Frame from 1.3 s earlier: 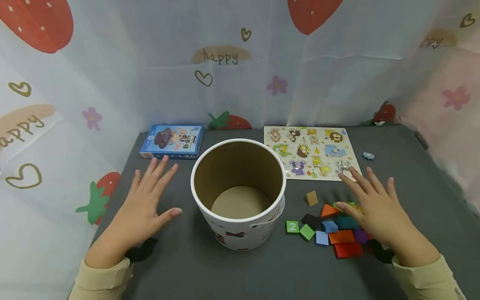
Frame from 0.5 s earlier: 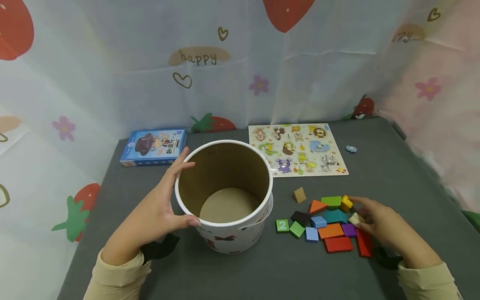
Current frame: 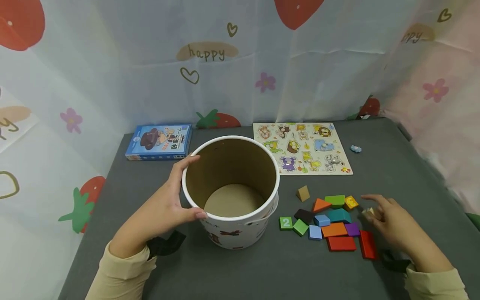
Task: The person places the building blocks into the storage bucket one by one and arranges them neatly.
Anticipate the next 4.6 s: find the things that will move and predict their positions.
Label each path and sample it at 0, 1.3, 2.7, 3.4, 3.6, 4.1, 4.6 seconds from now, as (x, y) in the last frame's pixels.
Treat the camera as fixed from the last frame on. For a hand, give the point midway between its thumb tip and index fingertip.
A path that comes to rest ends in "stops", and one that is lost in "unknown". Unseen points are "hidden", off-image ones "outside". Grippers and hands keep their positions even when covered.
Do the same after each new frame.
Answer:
natural wood cube block: (369, 213) (237, 189) (256, 200) stops
natural wood triangle block: (303, 193) hidden (303, 193) (297, 171) (292, 158) (245, 179) (235, 188)
right hand: (351, 204) (233, 182) (290, 193) (286, 176) (283, 164) (240, 182) (234, 186)

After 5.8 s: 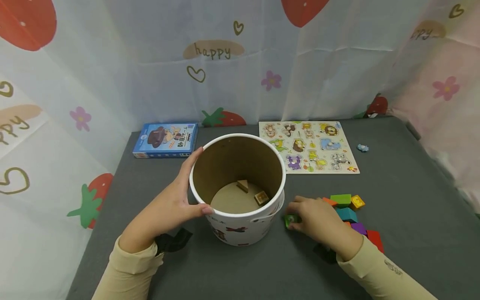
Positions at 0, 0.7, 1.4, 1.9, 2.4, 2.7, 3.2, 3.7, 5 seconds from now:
green block with number 2: (290, 221) (300, 189) (258, 168) (244, 193) hidden hidden hidden hidden hidden
plain green cube block: (305, 226) (305, 226) (305, 226) (305, 226) (305, 226) (305, 226) (304, 224) (303, 228) (249, 179)
right hand: (281, 218) (286, 188) (246, 172) (237, 185) (279, 175) (299, 195) (291, 223) (292, 226) (242, 182)

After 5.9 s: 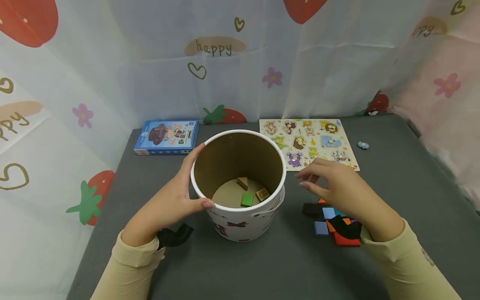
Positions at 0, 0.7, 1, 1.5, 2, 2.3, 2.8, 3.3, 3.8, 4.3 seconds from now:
black block: (312, 210) (310, 210) (307, 210) (309, 166) (266, 158) (248, 162) hidden hidden hidden hidden
right hand: (292, 181) (299, 208) (297, 207) (293, 165) (252, 158) (236, 166) (248, 166) (319, 181) (316, 196) (310, 191)

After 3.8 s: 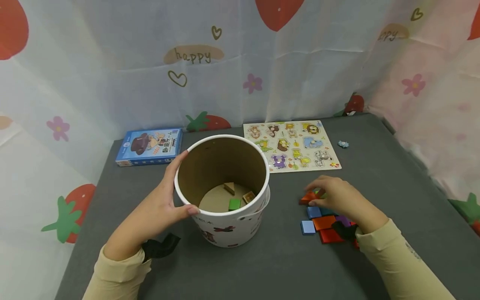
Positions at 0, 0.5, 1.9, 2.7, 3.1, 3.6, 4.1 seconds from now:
orange triangle block: (308, 198) (304, 192) (230, 166) (204, 205) stops
light blue square block: (308, 227) (308, 227) (308, 227) (308, 227) (308, 227) (307, 227) (303, 216)
right hand: (300, 195) (294, 191) (226, 166) (256, 158) (288, 200) (290, 229) (286, 216)

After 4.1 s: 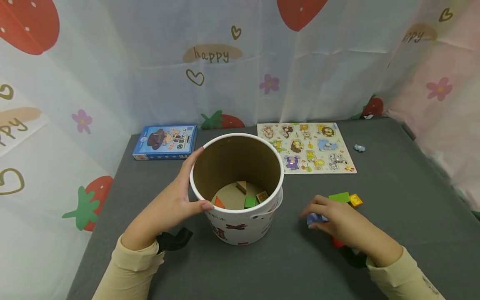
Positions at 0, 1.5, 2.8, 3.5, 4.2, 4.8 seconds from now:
light blue square block: (316, 219) (243, 169) hidden hidden hidden hidden
red rectangular block: (338, 242) (338, 242) (338, 242) (342, 243) (317, 201) (282, 168)
right hand: (298, 218) (239, 175) (325, 234) (328, 244) (305, 200) (275, 170)

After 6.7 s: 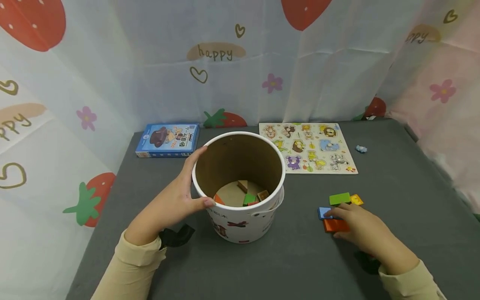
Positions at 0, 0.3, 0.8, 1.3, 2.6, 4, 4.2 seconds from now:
orange rectangular block: (336, 225) (334, 224) (328, 203) (302, 169) hidden hidden hidden
blue wedge block: (325, 212) (325, 212) (325, 212) (325, 212) (325, 212) (309, 171) (291, 160)
right hand: (321, 222) (318, 219) (313, 193) (286, 166) (267, 159) (295, 173) (278, 163)

